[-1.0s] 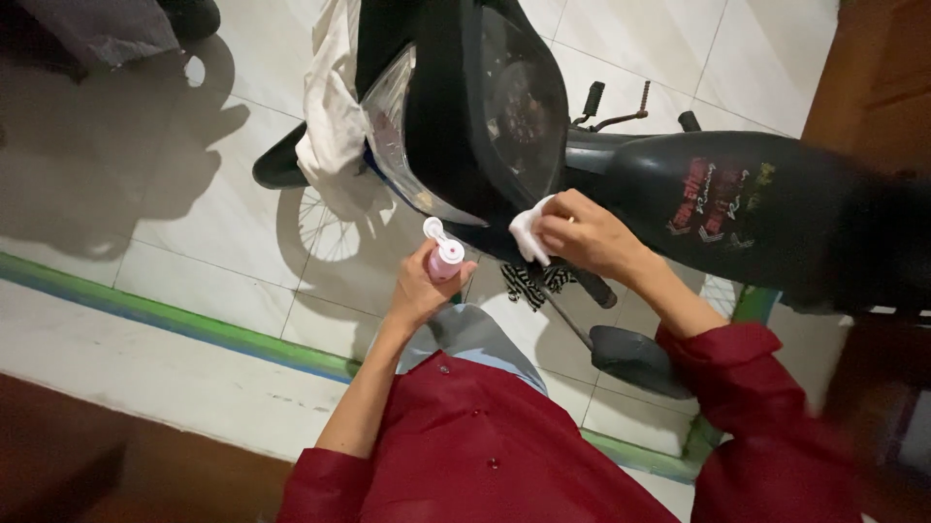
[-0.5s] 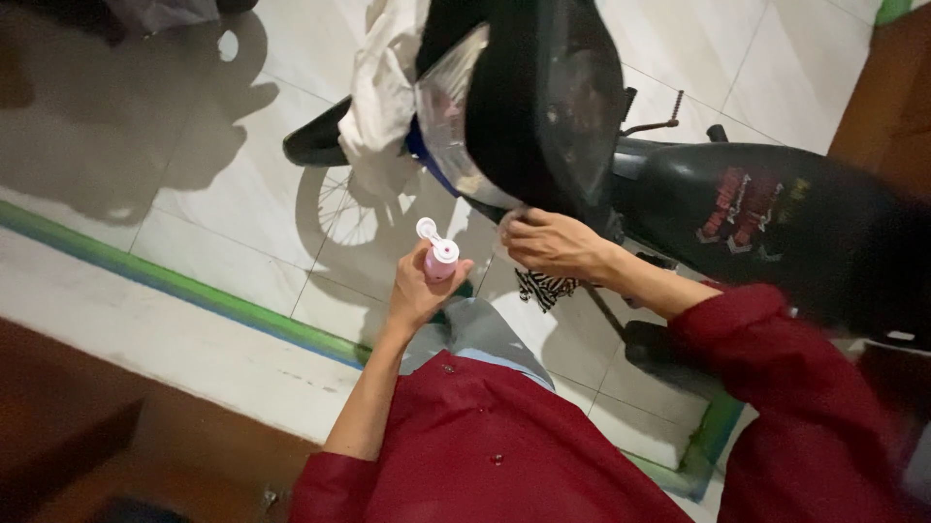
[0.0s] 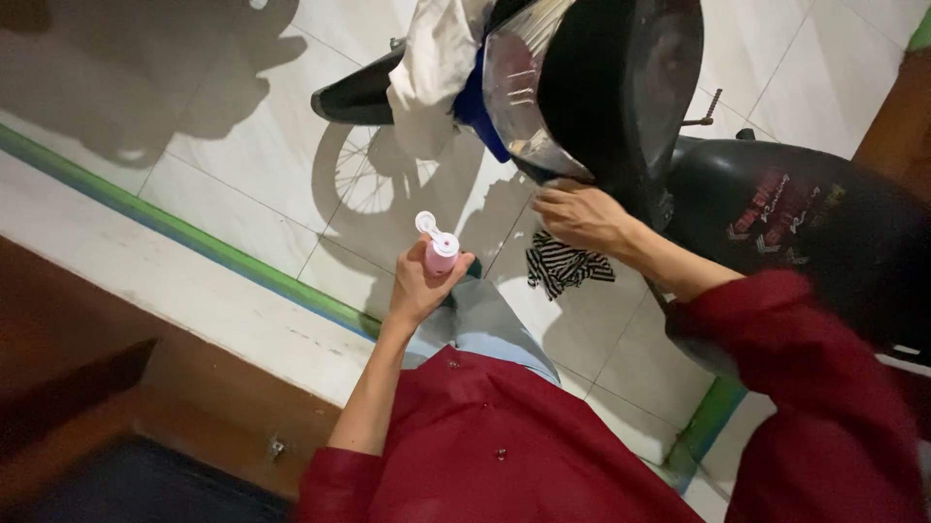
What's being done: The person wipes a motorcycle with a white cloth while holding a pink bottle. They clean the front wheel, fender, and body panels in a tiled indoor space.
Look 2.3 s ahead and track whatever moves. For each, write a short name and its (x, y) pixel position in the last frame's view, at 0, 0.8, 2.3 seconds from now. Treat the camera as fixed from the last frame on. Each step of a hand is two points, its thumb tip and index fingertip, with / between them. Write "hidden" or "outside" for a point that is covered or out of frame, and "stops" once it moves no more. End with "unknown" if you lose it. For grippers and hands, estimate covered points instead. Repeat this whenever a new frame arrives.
pink bottle with white flip cap: (441, 254) (462, 279) (459, 284)
small white wiping cloth: (584, 229) (632, 285) (504, 198)
left hand: (472, 260)/(447, 249) (490, 291)/(465, 279) (490, 297)/(469, 287)
right hand: (550, 218)/(547, 219) (648, 289)/(645, 292) (518, 199)/(517, 190)

